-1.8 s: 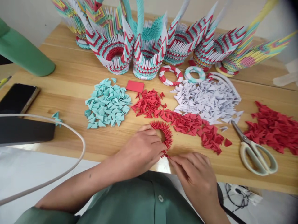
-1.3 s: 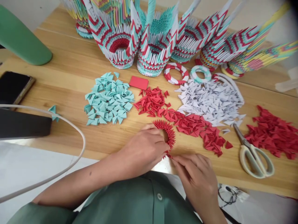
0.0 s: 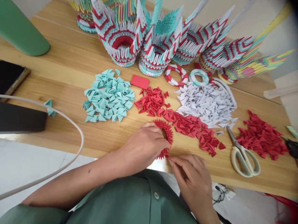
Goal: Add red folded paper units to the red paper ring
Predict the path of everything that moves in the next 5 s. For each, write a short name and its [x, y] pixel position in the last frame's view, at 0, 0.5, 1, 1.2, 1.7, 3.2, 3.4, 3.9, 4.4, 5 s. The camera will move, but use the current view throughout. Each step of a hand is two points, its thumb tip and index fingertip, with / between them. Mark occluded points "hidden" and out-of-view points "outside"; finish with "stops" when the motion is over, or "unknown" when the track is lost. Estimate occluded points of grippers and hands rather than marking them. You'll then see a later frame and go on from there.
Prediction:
red paper ring: [160, 139] [160, 138] [161, 138] [161, 139] [164, 139] [163, 142] stops
left hand: [167, 144]/[164, 153] [168, 144]/[164, 153] [169, 146]/[166, 153] [170, 146]/[166, 154] [172, 149]/[168, 153] [171, 149]/[175, 151] [172, 150]/[175, 151] [174, 153]/[170, 157] [175, 154]/[171, 158] [171, 150]/[174, 151]
right hand: [173, 159]/[171, 161] [172, 158]/[170, 161] [171, 156]/[169, 159] [171, 156]/[170, 158] [174, 157]/[172, 160] [175, 155]/[173, 158] [175, 155]/[174, 157] [173, 154]/[173, 151] [173, 153]/[172, 148] [179, 162]/[174, 163]

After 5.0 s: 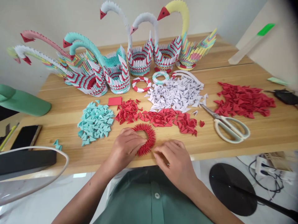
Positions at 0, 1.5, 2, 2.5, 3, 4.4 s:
red folded paper unit: hidden [196, 133] [192, 166] [178, 171] [168, 162] [157, 152]
left hand: [145, 143]/[148, 143] [150, 153]/[157, 155] [180, 161]/[187, 158] [175, 166]/[178, 169] [165, 161]/[164, 165] [153, 142]/[149, 148]
right hand: [158, 151]/[155, 154] [198, 136]/[197, 132] [193, 163]/[192, 154] [177, 164]/[177, 164] [175, 164]/[168, 164] [162, 152]/[163, 158]

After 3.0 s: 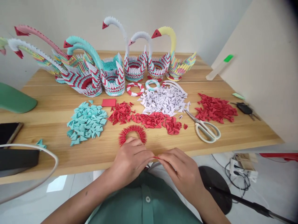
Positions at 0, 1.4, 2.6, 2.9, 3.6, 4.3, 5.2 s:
red folded paper unit: [156, 157] [147, 150] [146, 151] [145, 151] [145, 150] [147, 149] [149, 148]
left hand: [154, 155]/[153, 160] [144, 141]/[140, 147] [142, 142]/[140, 146] [143, 141]/[140, 147] [135, 144]/[136, 148] [139, 140]/[140, 148] [139, 140]/[138, 145]
right hand: [162, 158]/[157, 159] [151, 150]/[152, 155] [149, 152]/[149, 154] [148, 152]/[148, 154] [148, 150]/[148, 153] [150, 149]/[150, 153] [151, 150]/[151, 152]

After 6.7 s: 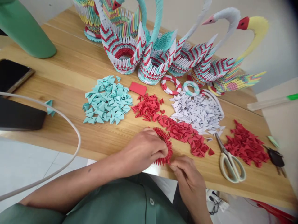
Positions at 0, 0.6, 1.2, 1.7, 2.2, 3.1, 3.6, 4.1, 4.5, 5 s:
red paper ring: [159, 146] [161, 146] [161, 145] [165, 142] [175, 147] [176, 151] [175, 151] [172, 150] [174, 153] [172, 151]
red folded paper unit: [169, 164] [170, 163] [169, 161] [164, 159] [166, 160] [167, 161] hidden hidden hidden hidden
left hand: [166, 152]/[162, 159] [168, 150]/[163, 159] [169, 150]/[164, 158] [163, 150]/[162, 161] [162, 154]/[171, 153] [162, 155]/[172, 153] [161, 156]/[171, 154] [161, 155]/[170, 156] [160, 154]/[172, 154] [162, 153]/[172, 154]
right hand: [173, 165]/[171, 168] [174, 163]/[172, 168] [172, 163]/[171, 168] [168, 161]/[166, 164] [172, 163]/[170, 163] [173, 161]/[169, 164] [171, 161]/[166, 165] [171, 160]/[167, 166] [172, 162]/[170, 154] [163, 156]/[164, 154]

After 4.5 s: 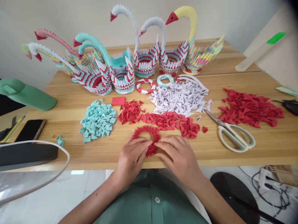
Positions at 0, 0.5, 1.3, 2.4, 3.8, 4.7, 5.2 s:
red folded paper unit: [205, 129] [205, 129] [205, 129] [205, 129] [184, 168] [174, 169] [164, 180]
left hand: [146, 147]/[154, 144] [146, 146]/[154, 144] [137, 151]/[137, 137] [122, 147]/[126, 138] [181, 177]/[182, 180] [174, 175]/[178, 177] [160, 184]/[154, 196]
right hand: [158, 150]/[155, 144] [150, 148]/[151, 146] [165, 155]/[163, 145] [205, 144]/[199, 136] [187, 176]/[194, 167] [183, 175]/[180, 178] [171, 184]/[167, 188]

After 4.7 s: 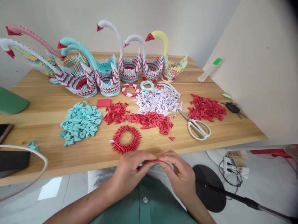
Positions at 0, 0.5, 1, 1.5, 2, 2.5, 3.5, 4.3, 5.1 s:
red folded paper unit: [156, 161] [148, 171] [137, 155] [138, 155] [144, 154] [148, 154] stops
left hand: [154, 160]/[157, 161] [143, 171]/[139, 184] [129, 143]/[132, 145] [134, 144]/[130, 148] [136, 142]/[134, 147] [135, 142]/[133, 147] [133, 144]/[130, 147] [133, 146]/[132, 147] [132, 145]/[132, 149]
right hand: [161, 160]/[158, 162] [152, 169]/[149, 174] [139, 154]/[140, 159] [141, 153]/[140, 155] [145, 153]/[144, 154] [144, 153]/[143, 153] [142, 153]/[141, 155] [143, 154]/[141, 155] [143, 151]/[141, 152]

